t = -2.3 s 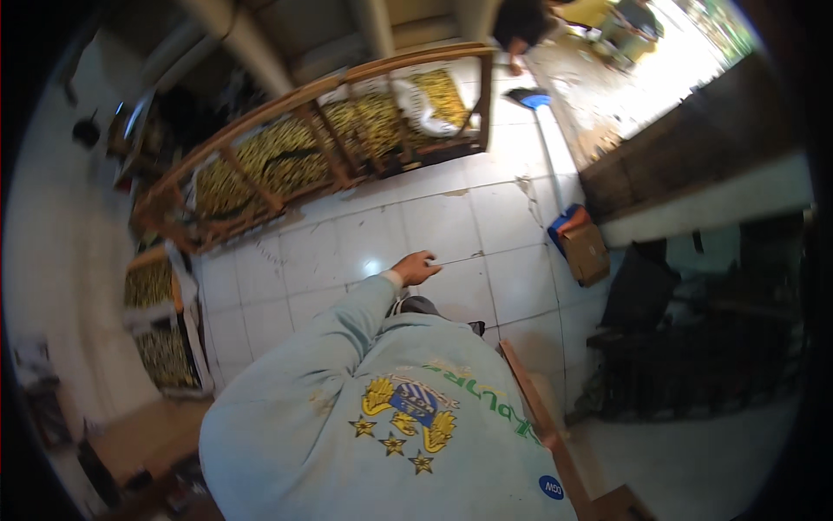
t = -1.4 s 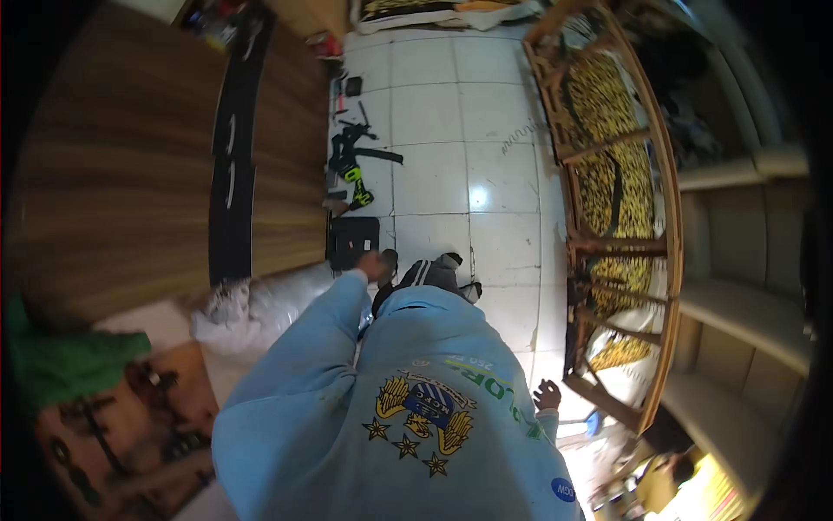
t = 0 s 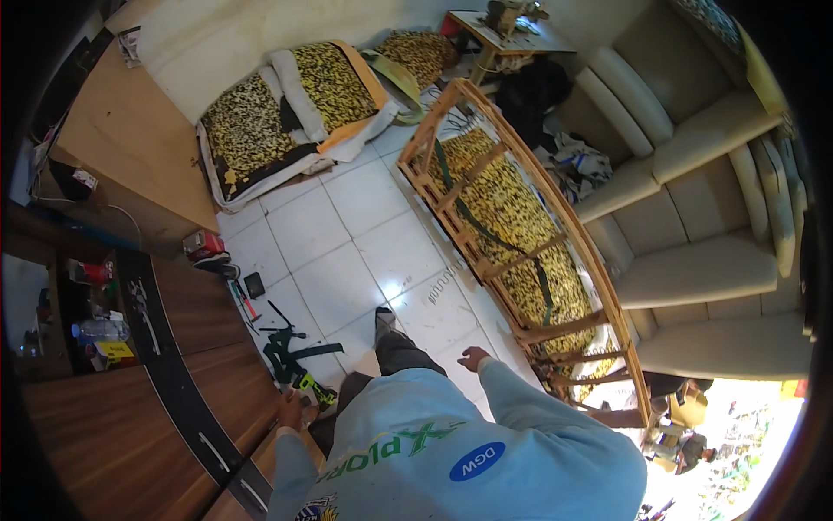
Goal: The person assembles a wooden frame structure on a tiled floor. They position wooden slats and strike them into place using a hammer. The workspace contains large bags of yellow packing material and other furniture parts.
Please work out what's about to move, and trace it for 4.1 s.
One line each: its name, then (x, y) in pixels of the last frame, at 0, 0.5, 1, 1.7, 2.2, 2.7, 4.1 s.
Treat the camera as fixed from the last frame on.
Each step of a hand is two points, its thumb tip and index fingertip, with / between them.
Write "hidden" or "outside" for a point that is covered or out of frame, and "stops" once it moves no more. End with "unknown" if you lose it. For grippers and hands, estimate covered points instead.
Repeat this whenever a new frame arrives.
orange-handled hammer: (247, 307) (247, 307) (247, 307) (277, 293) (309, 278) (517, 193) (496, 185)
left hand: (296, 391)/(295, 390) (293, 371)/(291, 372) (251, 309)/(251, 313) (239, 305)/(239, 308) (306, 255)/(314, 251) (390, 199)/(391, 185) (501, 154)/(490, 164)
right hand: (456, 361)/(463, 353) (382, 234)/(375, 226) (334, 295)/(346, 280) (319, 288)/(331, 274) (319, 275)/(325, 268) (500, 206)/(507, 209) (491, 181)/(507, 175)

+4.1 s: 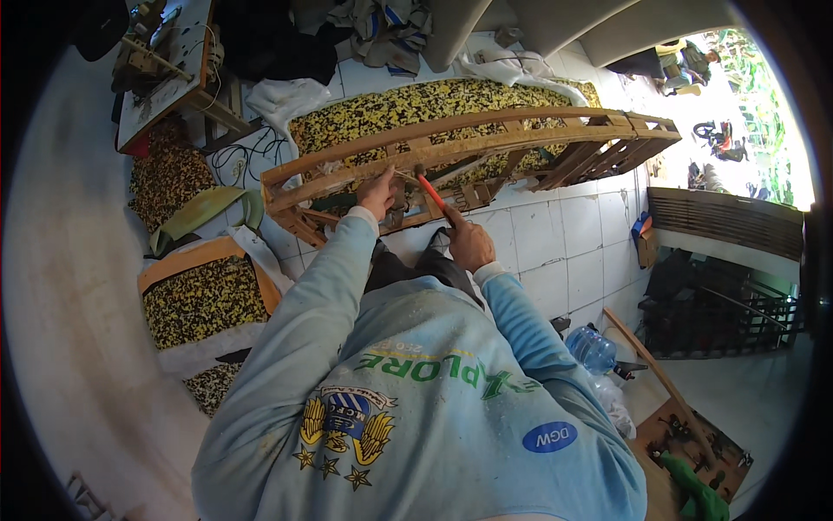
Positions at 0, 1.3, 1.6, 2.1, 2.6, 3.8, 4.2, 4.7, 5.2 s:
orange-handled hammer: (432, 193) (431, 180) (425, 184) (448, 201) (506, 166) (549, 157) (551, 189) (550, 170) (547, 126)
wooden sofa frame: (469, 159) (469, 159) (469, 159) (469, 159) (469, 159) (469, 159) (536, 165) (542, 161) (548, 141)
long splintered wooden slats: (449, 175) (444, 171) (445, 174) (435, 182) (411, 255) (527, 171) (532, 210) (548, 189) (540, 169)
left hand: (391, 165)/(389, 175) (393, 176)/(387, 178) (391, 180)/(386, 180) (382, 176)/(385, 182) (376, 209)/(380, 218) (478, 174)/(480, 185) (478, 211)/(482, 221) (476, 194)/(485, 205) (485, 169)/(487, 163)
right hand: (456, 231)/(452, 202) (455, 221)/(452, 191) (451, 227)/(445, 199) (470, 236)/(466, 211) (525, 204)/(525, 179) (579, 193)/(578, 174) (595, 216)/(592, 197) (590, 193)/(586, 181) (577, 124)/(577, 124)

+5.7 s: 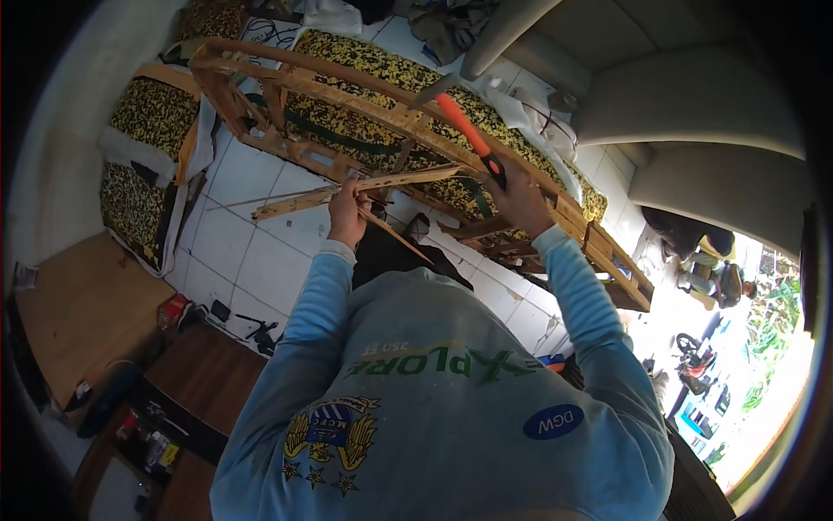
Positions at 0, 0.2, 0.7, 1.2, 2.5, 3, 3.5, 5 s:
orange-handled hammer: (463, 126) (426, 124) (410, 125) (420, 111) (500, 188) (511, 192) (532, 212) (534, 230)
wooden sofa frame: (410, 150) (414, 143) (408, 147) (422, 158) (438, 162) stops
long splintered wooden slats: (354, 190) (358, 195) (358, 211) (377, 241) (356, 162) (370, 183) (386, 204) (397, 218)
left hand: (351, 176)/(351, 190) (355, 184)/(357, 193) (359, 200)/(364, 203) (361, 236)/(365, 238) (350, 147)/(326, 156) (343, 168)/(343, 169) (340, 188)/(346, 192) (330, 213)/(332, 218)
right hand: (483, 174)/(493, 158) (476, 159)/(475, 137) (466, 148)/(462, 135) (480, 141)/(475, 131) (484, 225)/(487, 228) (490, 234)/(492, 236) (507, 253)/(508, 257) (527, 263)/(530, 263)

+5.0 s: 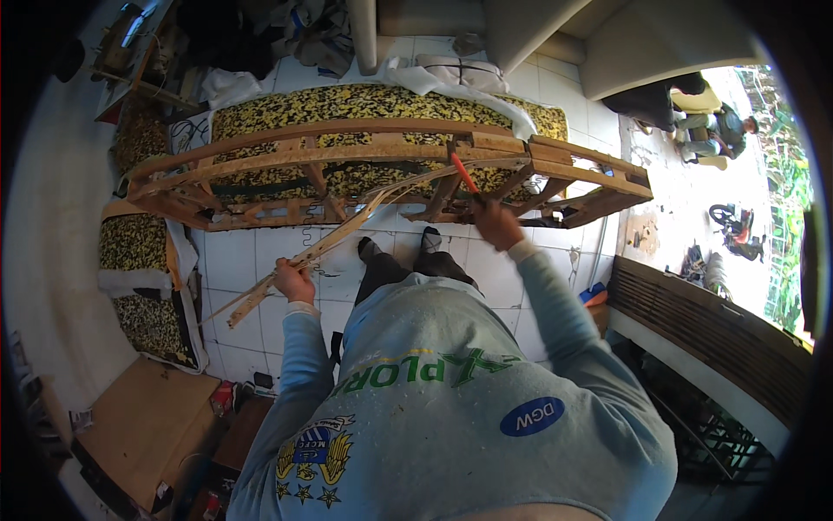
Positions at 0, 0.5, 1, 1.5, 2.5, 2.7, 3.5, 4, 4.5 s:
orange-handled hammer: (465, 175) (467, 130) (486, 179) (491, 170) (574, 292) (601, 329) (573, 390) (570, 362) (593, 345)
long splintered wooden slats: (341, 232) (347, 232) (352, 234) (371, 268) (423, 214) (499, 206) (677, 174) (647, 236) (647, 236)
left hand: (280, 256)/(286, 259) (279, 251)/(283, 254) (285, 255)/(290, 258) (286, 257)/(284, 261) (457, 193)/(445, 186) (545, 190)/(541, 193) (730, 203)/(718, 202) (575, 263)/(566, 247) (497, 221)/(490, 229)
right hand: (474, 210)/(480, 208) (487, 176)/(496, 176) (490, 212)/(499, 215) (490, 218)/(495, 218) (562, 316)/(551, 321) (586, 346)/(575, 348) (564, 386)/(553, 383) (558, 369)/(544, 372) (586, 349)/(585, 355)

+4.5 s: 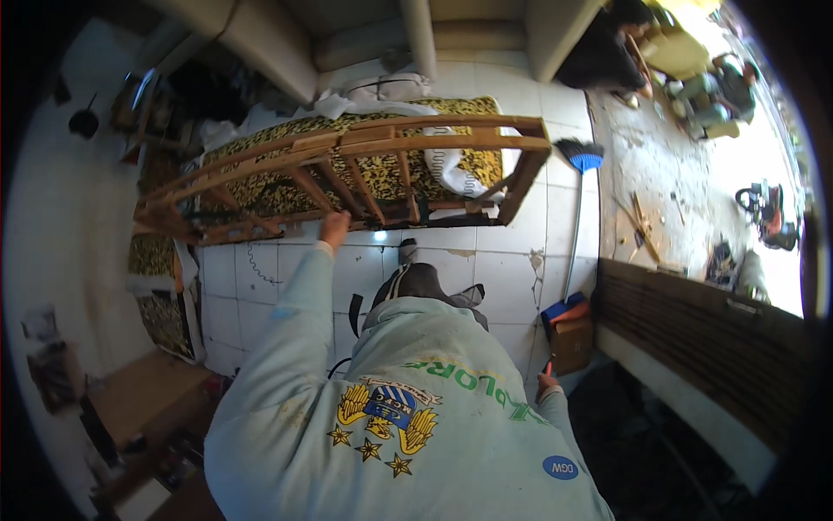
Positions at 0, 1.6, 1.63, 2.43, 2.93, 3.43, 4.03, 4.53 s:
orange-handled hammer: (549, 367) (467, 248) (464, 246) (453, 236) (446, 230) (319, 210) (530, 308) (454, 271)
short wood scrap: hidden (273, 222) (279, 217) (314, 159) (273, 220) (307, 254) (587, 200) hidden
left hand: (349, 215)/(349, 225) (288, 220)/(294, 226) (289, 217)/(295, 222) (332, 159)/(314, 170) (275, 218)/(282, 213) (311, 237)/(324, 247) (304, 240)/(306, 240) (271, 291)/(276, 289)
right hand: (538, 372)/(538, 379) (469, 270)/(482, 283) (467, 267)/(480, 280) (502, 302)/(514, 314) (445, 250)/(457, 259) (312, 253)/(328, 249) (578, 244)/(585, 227) (423, 289)/(428, 289)

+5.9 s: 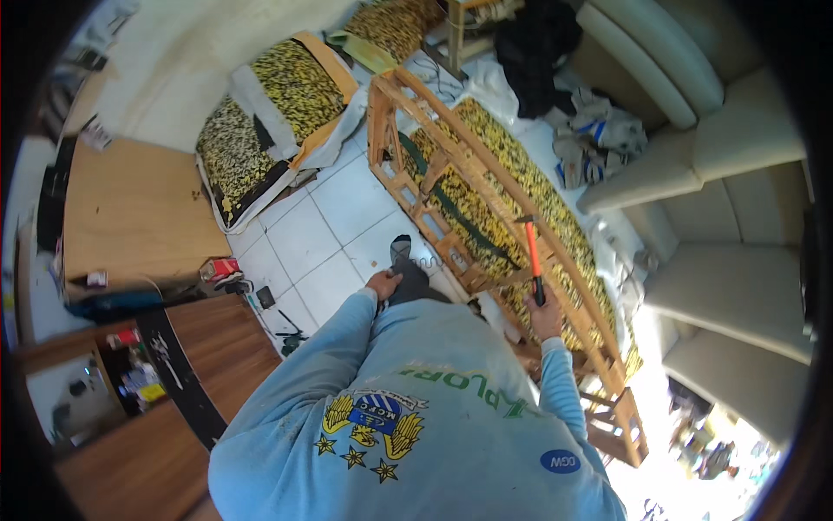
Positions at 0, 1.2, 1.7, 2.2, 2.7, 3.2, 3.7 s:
orange-handled hammer: (534, 257) (443, 411) (413, 406) (427, 394) (390, 349) (424, 292) (392, 263)
wooden sofa frame: (501, 241) (501, 241) (501, 241) (501, 241) (501, 241) (476, 206) (487, 211)
left hand: (402, 276)/(393, 278) (381, 273)/(377, 268) (391, 264)/(386, 257) (375, 215)/(375, 213) (369, 160)/(369, 165) (389, 84)/(386, 89) (399, 92)/(391, 91)
right hand: (527, 297)/(533, 293) (417, 424)/(422, 427) (387, 413)/(389, 414) (403, 406)/(401, 411) (373, 350)/(369, 357) (403, 309)/(405, 325) (371, 266)/(368, 283)

